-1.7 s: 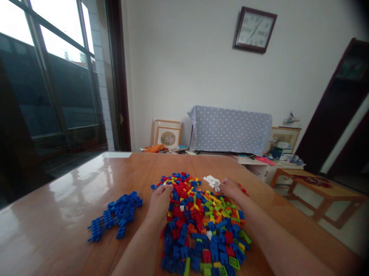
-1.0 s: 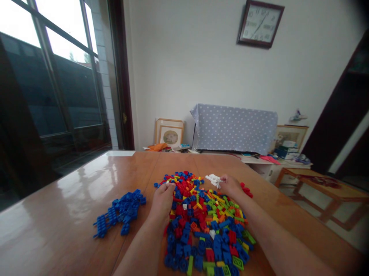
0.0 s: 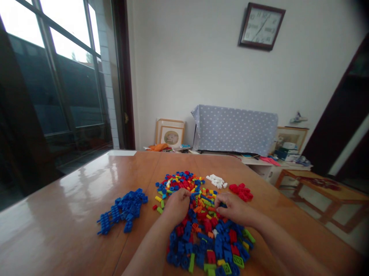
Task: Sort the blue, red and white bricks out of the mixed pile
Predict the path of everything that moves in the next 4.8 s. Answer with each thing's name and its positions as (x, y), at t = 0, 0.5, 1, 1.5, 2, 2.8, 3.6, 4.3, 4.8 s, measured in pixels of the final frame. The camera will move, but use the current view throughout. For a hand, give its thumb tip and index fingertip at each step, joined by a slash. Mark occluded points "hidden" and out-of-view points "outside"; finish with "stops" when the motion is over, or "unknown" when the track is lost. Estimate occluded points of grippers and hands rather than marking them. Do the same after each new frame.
small white brick: (187, 207) (187, 207) (187, 207) (187, 207) (187, 207) hidden hidden (204, 195) (215, 196)
small white brick: (169, 184) (169, 184) (169, 182) hidden hidden hidden hidden (210, 197) (218, 197)
left hand: (188, 199)/(192, 200) (185, 188)/(187, 187) (162, 183)/(161, 182) unknown
right hand: (220, 210)/(218, 211) (213, 197)/(208, 196) (176, 184)/(174, 180) (173, 195)/(175, 192) (202, 207)/(201, 206) (191, 216)/(189, 212) (190, 219)/(190, 215) (206, 195)/(203, 194) (206, 197)/(206, 197)

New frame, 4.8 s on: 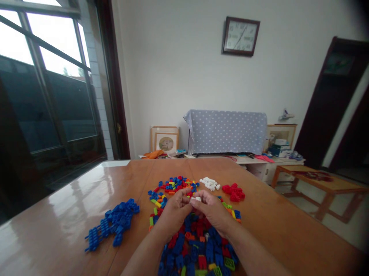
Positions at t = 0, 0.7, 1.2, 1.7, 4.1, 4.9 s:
small white brick: (198, 199) (216, 178) (214, 184) hidden hidden hidden
left hand: (197, 203)/(194, 191) (180, 192)/(179, 191) (178, 191)/(178, 193) (179, 192)/(178, 194) (178, 193)/(179, 196) (175, 191)/(176, 193)
right hand: (193, 201)/(194, 201) (217, 175)/(216, 178) (212, 179)/(214, 183) unknown

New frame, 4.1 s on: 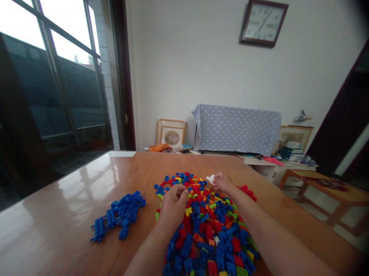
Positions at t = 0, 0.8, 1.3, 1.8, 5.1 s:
mixed pile of bricks: (206, 228) (206, 228) (201, 229) (198, 231) (201, 228)
left hand: (188, 191)/(188, 194) (185, 189)/(186, 191) (171, 185)/(170, 184) (168, 186)/(167, 184) (180, 191)/(182, 193)

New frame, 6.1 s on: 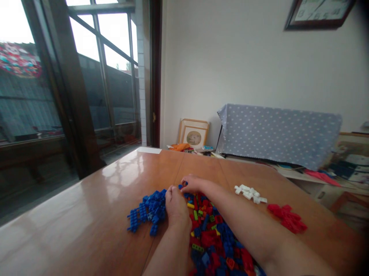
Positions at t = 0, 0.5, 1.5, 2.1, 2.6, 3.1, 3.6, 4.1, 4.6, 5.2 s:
mixed pile of bricks: (213, 238) (233, 244) (221, 247) (221, 247) (221, 247) (244, 255) (254, 270) (247, 270) (248, 267) (249, 264)
right hand: (182, 194)/(183, 188) (209, 203)/(205, 205) (194, 189)/(194, 192) (187, 203)/(187, 204) (231, 218)/(228, 218) (275, 219)/(271, 224) (268, 225)/(265, 231) (269, 223)/(267, 229) (265, 225)/(264, 232) (280, 217)/(275, 223)

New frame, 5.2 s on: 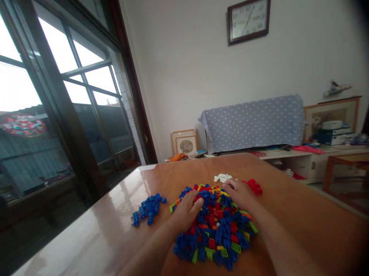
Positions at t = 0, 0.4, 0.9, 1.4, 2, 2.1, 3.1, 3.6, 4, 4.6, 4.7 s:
mixed pile of bricks: (213, 223) (213, 223) (217, 222) (216, 223) (212, 216) (212, 216) (209, 214) (208, 211) (210, 209) (212, 214) (211, 213)
left hand: (201, 202)/(199, 193) outside/(193, 215) (207, 234)/(197, 201) (198, 196)/(192, 187) (245, 257)/(249, 237) (242, 250)/(244, 232) (259, 259)/(259, 245) (251, 238)/(251, 222) (246, 224)/(244, 208) (215, 199)/(216, 190) (199, 199)/(203, 191)
right hand: (225, 185)/(226, 191) (231, 178)/(230, 184) (235, 176)/(234, 182) (236, 175)/(235, 182) (236, 175)/(234, 182) (236, 175)/(234, 181) (252, 170)/(250, 175) (253, 175)/(254, 177) (249, 175)/(250, 177) (241, 176)/(240, 178) (238, 176)/(237, 179)

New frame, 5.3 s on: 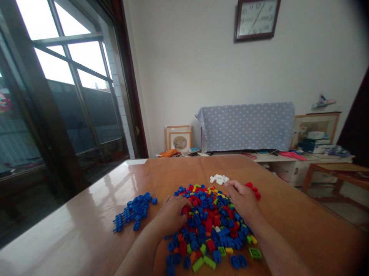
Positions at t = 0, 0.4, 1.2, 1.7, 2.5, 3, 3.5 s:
small red brick: hidden (188, 202) (199, 198) (196, 199) (200, 204) (197, 201) (203, 202)
left hand: (183, 217)/(191, 209) (189, 210)/(195, 198) (203, 199)/(203, 196) (195, 191)/(196, 199) (202, 201)/(200, 201) (198, 197)/(195, 199) (200, 199)/(203, 198)
right hand: (226, 184)/(226, 192) (214, 192)/(213, 198) unknown

